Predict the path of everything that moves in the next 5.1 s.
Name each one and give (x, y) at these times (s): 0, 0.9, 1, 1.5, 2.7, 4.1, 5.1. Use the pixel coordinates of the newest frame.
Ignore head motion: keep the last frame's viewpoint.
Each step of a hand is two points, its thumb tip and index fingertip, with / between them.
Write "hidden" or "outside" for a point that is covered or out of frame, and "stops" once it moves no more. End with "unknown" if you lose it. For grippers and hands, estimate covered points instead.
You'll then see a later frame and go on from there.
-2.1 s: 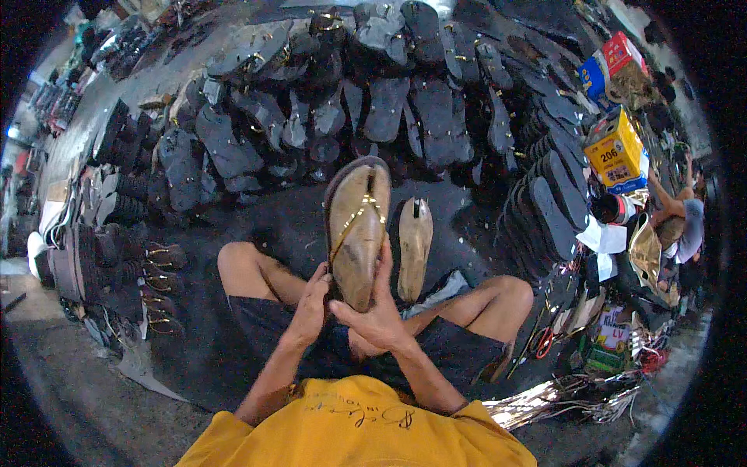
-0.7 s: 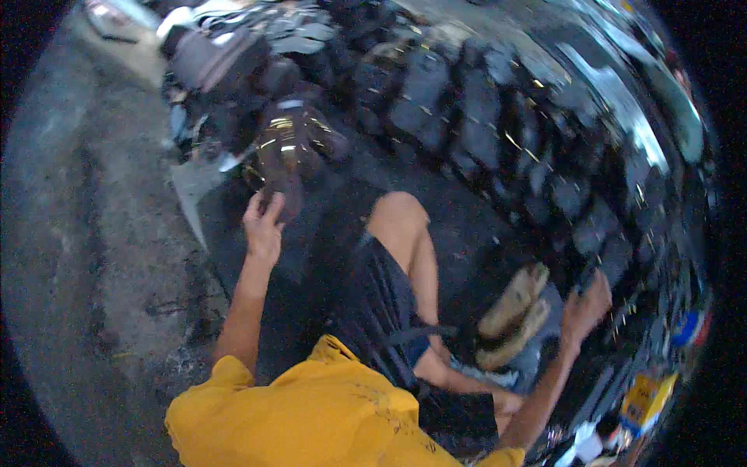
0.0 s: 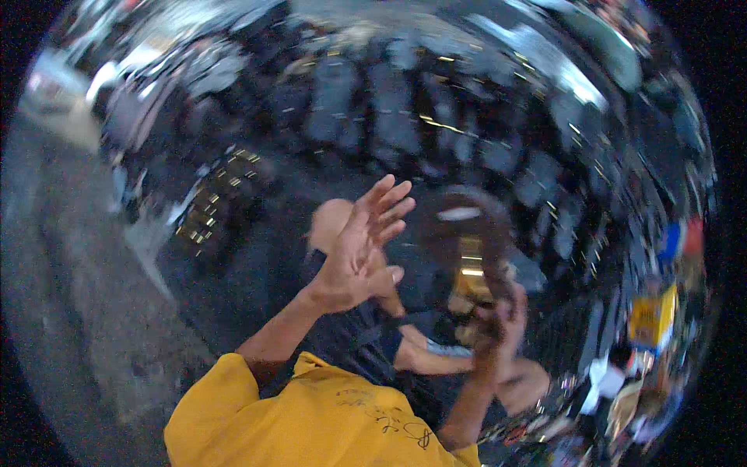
wooden shoe last: (481, 270) (481, 270) (481, 270) (472, 272) (416, 290) (475, 335) (439, 296)
brown flip-flop with gold straps: (473, 259) (485, 336) (480, 335) (431, 235) (437, 270) (473, 307) (411, 211)
left hand: (391, 254)/(381, 197) (451, 353)/(481, 339) (444, 348)/(477, 341) (427, 200)/(448, 175) (410, 273)/(423, 283) (451, 324)/(439, 328) (394, 213)/(387, 202)
right hand: (501, 306)/(513, 286) (466, 353)/(488, 327) (457, 358)/(485, 326) (452, 292)/(487, 275) (446, 322)/(440, 308) (474, 388)/(459, 331) (434, 318)/(473, 291)

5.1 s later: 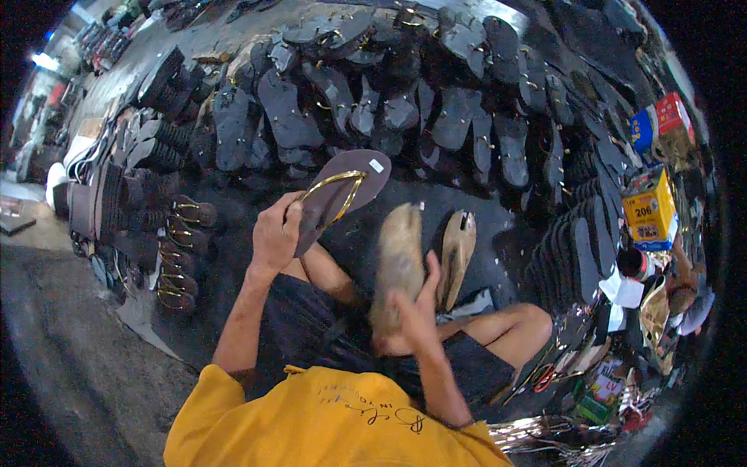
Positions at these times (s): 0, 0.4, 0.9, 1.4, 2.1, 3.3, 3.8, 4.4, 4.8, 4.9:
wooden shoe last: (398, 271) (440, 228) stops
wooden shoe last: (456, 257) (456, 257) (456, 257) (456, 257) (456, 257) (477, 266) (401, 288) (388, 280) (396, 284) (402, 269)
brown flip-flop with gold straps: (336, 198) (399, 256) (311, 198) (205, 191) stops
brown flip-flop with gold straps: hidden hidden hidden (540, 171) (451, 295) (368, 214) (347, 197) (377, 218) (381, 215) (392, 225)
left hand: (316, 208)/(310, 199) (366, 298)/(357, 250) (281, 243)/(278, 232) (218, 213)/(226, 212) (432, 317)/(455, 312) (333, 164)/(342, 134) (330, 170)/(320, 134) (374, 179)/(374, 149) (371, 174)/(371, 144) (380, 180)/(381, 151)
right hand: (396, 295)/(431, 254) (419, 267)/(439, 224) (473, 211)/(482, 180) (568, 205)/(574, 195) (459, 317)/(474, 287) (470, 302)/(488, 277) (432, 314)/(436, 289) (385, 342)/(416, 308) (396, 346)/(425, 311) (407, 333)/(434, 303)

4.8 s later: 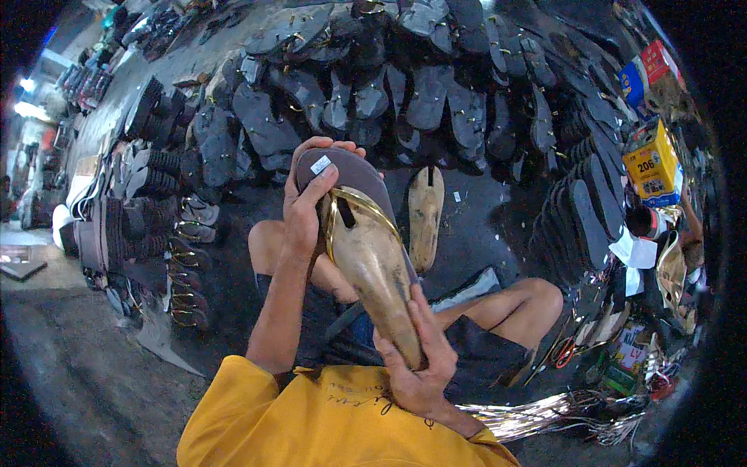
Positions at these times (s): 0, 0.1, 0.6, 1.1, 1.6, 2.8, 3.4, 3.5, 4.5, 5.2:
wooden shoe last: (378, 274) (383, 258) (408, 259) (426, 254) (420, 262) (471, 240) hidden hidden (469, 213) (469, 213)
brown flip-flop with gold straps: (354, 208) (364, 216) (378, 236) (388, 245) (388, 241) (362, 186) (421, 265) (423, 260) (400, 219) (422, 192)
left hand: (336, 169)/(332, 139) (344, 173)/(343, 144) (344, 164)/(362, 154) (367, 199)/(380, 173) (358, 198)/(364, 178) (356, 201)/(366, 187) (408, 307)/(412, 275) (405, 306)/(408, 273) (406, 288)/(394, 257) (369, 244)/(387, 236)
right hand: (388, 337)/(412, 298) (399, 323)/(420, 289) (435, 279)/(414, 260) (438, 283)/(385, 285) (436, 285)/(404, 273) (461, 271)/(486, 256) (401, 219)/(408, 142) (402, 217)/(410, 145) (438, 188)/(468, 127) (403, 263)/(418, 222)

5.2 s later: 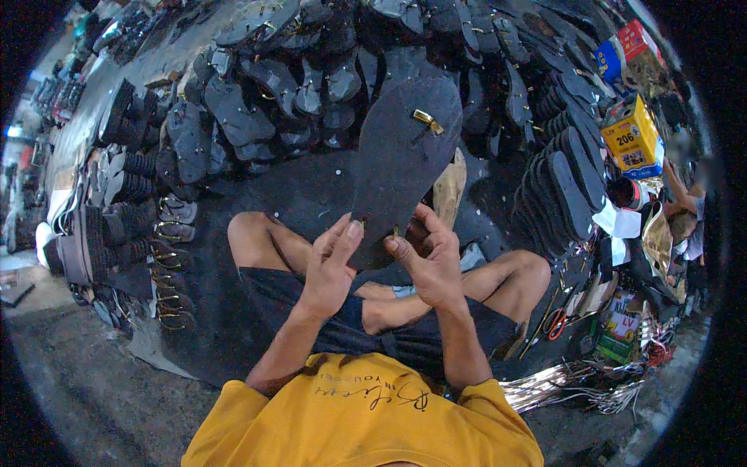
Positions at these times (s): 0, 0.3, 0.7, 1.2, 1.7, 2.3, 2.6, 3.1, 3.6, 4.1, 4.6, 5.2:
wooden shoe last: (449, 190) (449, 190) (449, 190) (449, 190) (449, 190) (449, 190) (449, 190) (449, 190) (440, 179) (405, 233) (352, 229) (335, 285)
brown flip-flop with gold straps: (400, 169) (383, 178) (336, 172) (142, 324) (175, 336) stops
brown flip-flop with gold straps: hidden hidden hidden (435, 76) (501, 101) (437, 195) (441, 234) (408, 273) (341, 175) (271, 163) (333, 203) (351, 257)
left hand: (350, 225)/(368, 216) (357, 238)/(342, 231) (327, 229)/(318, 224) (165, 335)/(162, 341) (170, 309)/(155, 311) (419, 199)/(419, 169) (419, 261)/(432, 232) (378, 282)/(400, 264) (302, 123)/(315, 103) (228, 144)/(213, 125) (293, 153)/(300, 130) (296, 271)/(328, 264)
right hand: (386, 242)/(398, 200) (381, 243)/(384, 222) (335, 223)/(336, 208) (445, 121)/(453, 93) (548, 138)/(563, 131) (443, 216)/(456, 187) (440, 251)/(449, 220) (412, 275)/(413, 247) (430, 229)/(455, 188) (446, 262)/(431, 241) (387, 281)/(400, 236) (387, 276)/(369, 282)

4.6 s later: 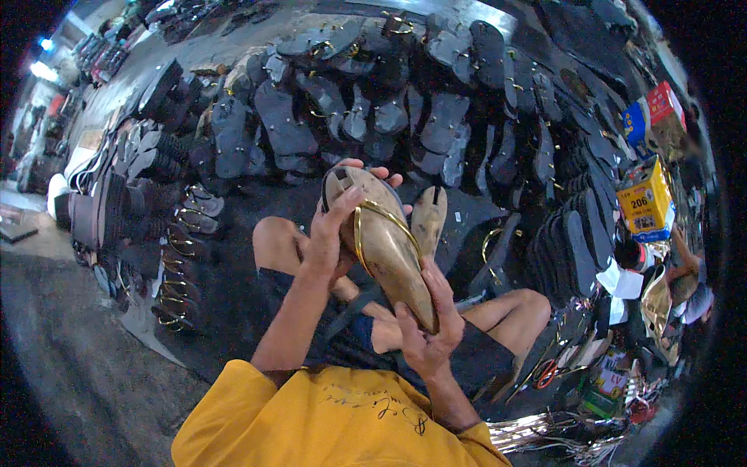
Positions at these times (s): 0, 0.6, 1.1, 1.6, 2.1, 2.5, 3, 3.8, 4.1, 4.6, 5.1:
wooden shoe last: (389, 255) (350, 303) (357, 372) (421, 264) (429, 302) (405, 247) (464, 240) (461, 233) stops
brown flip-flop with gold straps: (371, 228) (372, 280) (397, 340) (433, 242) (399, 267) (415, 228) (404, 218) (424, 286) (368, 257) (174, 235) (191, 233)
brown flip-flop with gold straps: (500, 251) (500, 251) (500, 251) (500, 251) (500, 251) (500, 251) (500, 251) (500, 251) (504, 249) (509, 247) (433, 270)
left hand: (341, 174)/(349, 154) (316, 284)/(345, 282) (323, 369)/(351, 335) (400, 280)/(390, 247) (357, 312)/(368, 319) (366, 245)/(399, 246) (363, 232)/(405, 235) (366, 313)/(379, 284) (332, 279)/(327, 243) (195, 241)/(191, 242) (414, 289)/(439, 262)
right hand: (403, 307)/(424, 268) (399, 303)/(380, 306) (371, 349)/(355, 348) (376, 341)/(445, 270) (436, 365)/(428, 292) (385, 324)/(441, 251) (447, 256)/(483, 230) (454, 287)/(449, 248) (472, 250)/(477, 223) (519, 231)/(535, 223) (457, 286)/(462, 256)

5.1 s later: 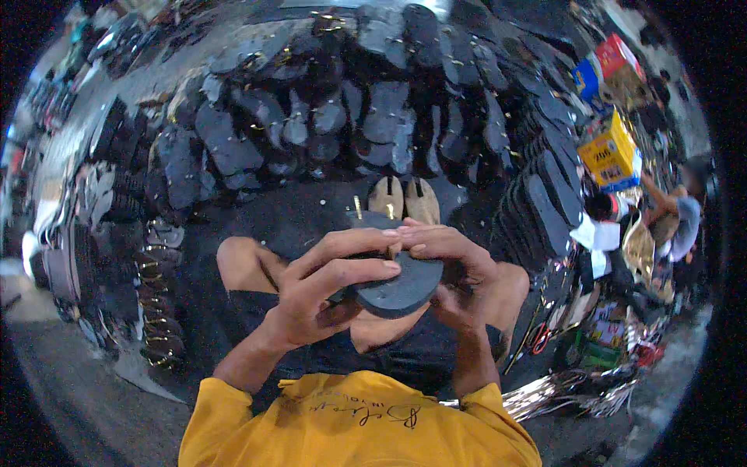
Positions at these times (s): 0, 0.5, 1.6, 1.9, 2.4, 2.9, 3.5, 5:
wooden shoe last: (421, 203) (421, 203) (416, 254) (362, 266) (352, 243) (336, 287) (374, 344) (373, 238)
brown flip-flop with gold straps: (391, 266) (447, 283) (288, 203) (294, 208) (332, 220) (349, 258) (411, 309) (377, 218)
left hand: (372, 289)/(389, 260) (398, 317)/(380, 258) (253, 173)/(243, 153) (278, 183)/(264, 153) (305, 188)/(306, 165) (307, 271)/(336, 269) (343, 363)/(358, 302) (333, 240)/(372, 240)
right hand: (416, 280)/(415, 248) (424, 290)/(427, 279) (445, 286)/(448, 261) (398, 309)/(405, 272) (373, 292)/(385, 253) (378, 282)/(367, 297) (376, 311)/(359, 328) (359, 312)/(414, 236)

